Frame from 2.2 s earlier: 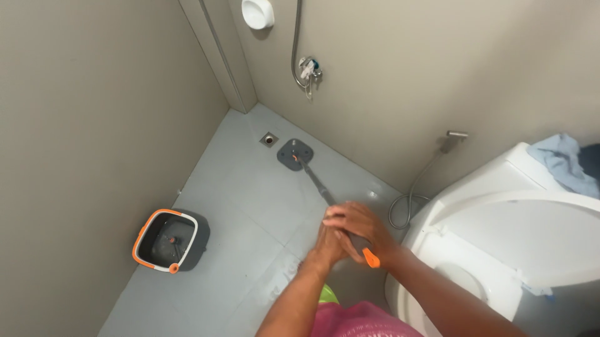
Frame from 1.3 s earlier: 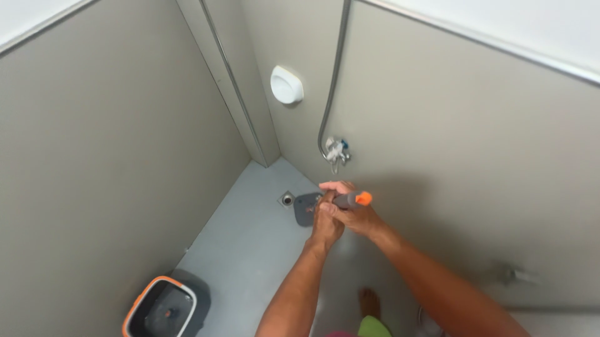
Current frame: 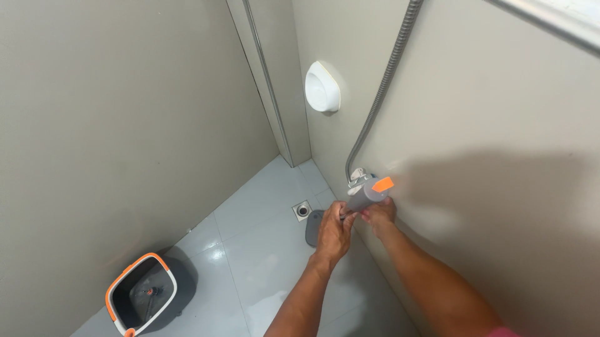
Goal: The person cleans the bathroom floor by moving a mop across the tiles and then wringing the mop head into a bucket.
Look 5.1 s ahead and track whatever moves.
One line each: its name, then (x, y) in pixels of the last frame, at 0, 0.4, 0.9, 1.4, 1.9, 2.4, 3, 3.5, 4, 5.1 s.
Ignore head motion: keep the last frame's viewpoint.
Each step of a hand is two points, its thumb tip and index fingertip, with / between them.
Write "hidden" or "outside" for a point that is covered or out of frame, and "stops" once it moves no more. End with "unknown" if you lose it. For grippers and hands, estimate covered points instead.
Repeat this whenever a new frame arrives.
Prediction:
gray flat mop with orange hanging loop: (344, 211) (346, 214) (344, 216) (342, 217) (336, 241) (333, 312) outside outside outside outside
left hand: (354, 215)/(347, 206) (355, 217)/(348, 209) (355, 216)/(347, 209) (350, 220)/(344, 212) (351, 246)/(345, 235) (353, 318)/(353, 301) outside outside outside outside
right hand: (367, 201)/(373, 197) (367, 204)/(373, 196) (367, 202)/(373, 196) (364, 198)/(366, 193) (360, 212)/(374, 202) outside/(323, 315) outside outside outside outside

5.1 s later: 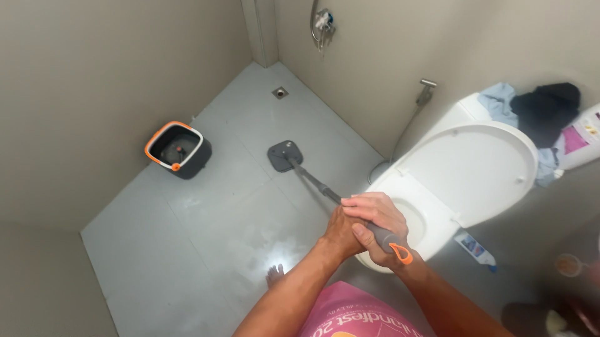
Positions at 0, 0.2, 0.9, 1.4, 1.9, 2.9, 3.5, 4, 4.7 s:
gray flat mop with orange hanging loop: (324, 190) (333, 203) (330, 237) (346, 278) (328, 254) (328, 266) (346, 295) (335, 265) (357, 287)
left hand: (378, 225)/(374, 218) (390, 239)/(387, 229) (365, 272)/(361, 262) (390, 287)/(383, 268) (364, 271)/(359, 253) (365, 294)/(357, 273) (381, 309)/(369, 294) (371, 299)/(363, 277) (385, 298)/(372, 282)
right hand: (353, 225)/(349, 209) (368, 247)/(361, 230) (354, 288)/(345, 277) outside (350, 298)/(342, 293) (348, 329)/(341, 326) outside (351, 324)/(344, 319) outside

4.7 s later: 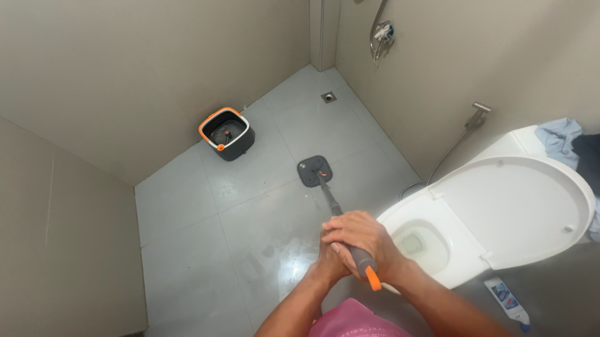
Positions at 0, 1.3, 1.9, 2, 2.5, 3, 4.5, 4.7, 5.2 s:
gray flat mop with orange hanging loop: (335, 208) (325, 212) (319, 260) (310, 252) (287, 171) (282, 165) (299, 138) (296, 139) (304, 141)
left hand: (360, 235)/(352, 221) (352, 250)/(348, 239) (358, 278)/(354, 262) (353, 275)/(348, 257) (313, 215)/(307, 193) (310, 206)/(310, 192) (317, 183)/(319, 167) (319, 186)/(322, 170) (325, 190)/(326, 170)
right hand: (337, 246)/(330, 239) (329, 257)/(324, 248) (347, 336)/(337, 315) (326, 313)/(321, 305) (284, 215)/(280, 202) (277, 203)/(273, 193) (289, 168)/(288, 161) stops

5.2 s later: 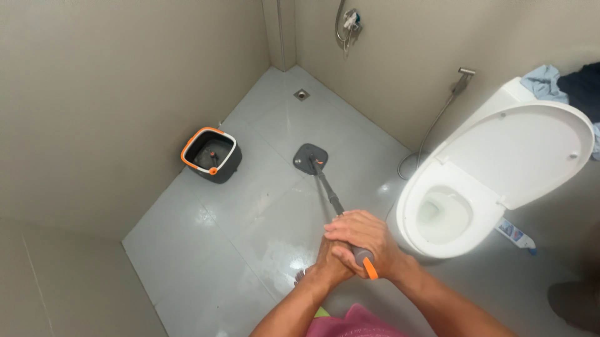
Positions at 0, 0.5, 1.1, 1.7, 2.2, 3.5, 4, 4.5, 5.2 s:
gray flat mop with orange hanging loop: (334, 199) (328, 187) (331, 186) (338, 204) (337, 182) (357, 192) (357, 194) (355, 198) (350, 170)
left hand: (367, 245)/(362, 221) (358, 231)/(353, 214) (360, 230)/(356, 212) (378, 251)/(370, 222) (361, 234)/(361, 211) (379, 253)/(378, 232) (375, 242)/(374, 220) (377, 250)/(375, 232) (372, 218)/(372, 203)
right hand: (335, 249)/(331, 234) (332, 232)/(328, 221) (334, 229)/(330, 221) (353, 260)/(345, 246) (335, 227)/(333, 217) (346, 246)/(343, 231) (347, 237)/(347, 225) (347, 253)/(345, 238) (345, 217)/(341, 206)

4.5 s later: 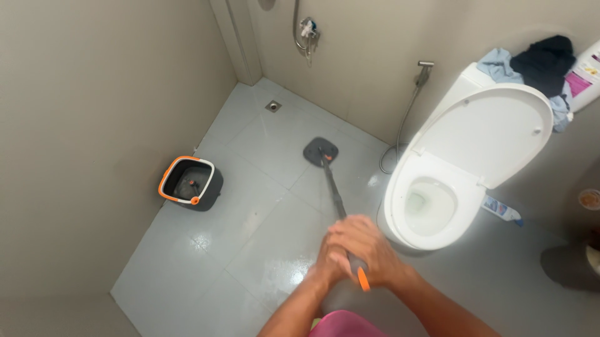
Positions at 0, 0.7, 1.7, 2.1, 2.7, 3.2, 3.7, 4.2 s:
gray flat mop with orange hanging loop: (337, 201) (330, 175) (323, 204) (312, 247) (286, 223) (286, 265) (294, 247) (334, 287)
left hand: (366, 249)/(362, 232) (358, 220)/(357, 205) (364, 246)/(358, 231) (376, 280)/(371, 265) (327, 254)/(320, 243) (352, 291)/(344, 282) (346, 276)/(337, 271) (386, 294)/(375, 280)
right hand: (336, 256)/(333, 241) (331, 221)/(326, 211) (337, 250)/(333, 224) (353, 302)/(342, 282) (306, 272)/(297, 260) (313, 324)/(302, 310) (312, 295)/(303, 291) outside

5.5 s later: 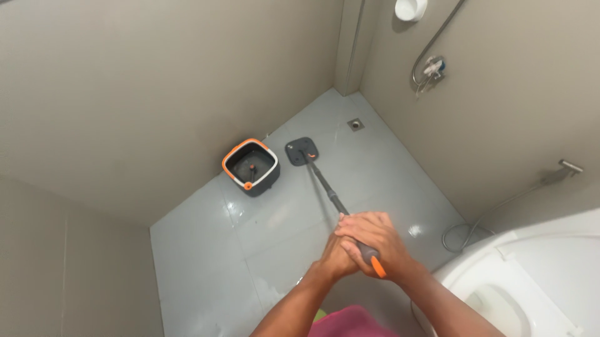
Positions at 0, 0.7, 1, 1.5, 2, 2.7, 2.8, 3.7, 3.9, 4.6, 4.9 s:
gray flat mop with orange hanging loop: (333, 197) (345, 181) (344, 138) (357, 143) (357, 173) (360, 97) (361, 90) (345, 127) (346, 152) (362, 197) (361, 195)
left hand: (375, 245)/(375, 229) (370, 227)/(368, 208) (359, 178)/(359, 163) (384, 190)/(384, 182) (383, 210)/(384, 203) (370, 139)/(372, 129) (369, 132)/(371, 117) (365, 174)/(364, 164) (373, 204)/(376, 190) (386, 251)/(388, 239) (373, 256)/(378, 241)
right hand: (344, 246)/(338, 232) (349, 221)/(344, 215) (341, 172)/(337, 164) (358, 179)/(354, 168) (363, 203)/(360, 187) (350, 127)/(350, 117) (349, 119)/(348, 109) (340, 162)/(337, 150) (345, 196)/(342, 182) (363, 239)/(359, 230) (351, 244)/(348, 232)

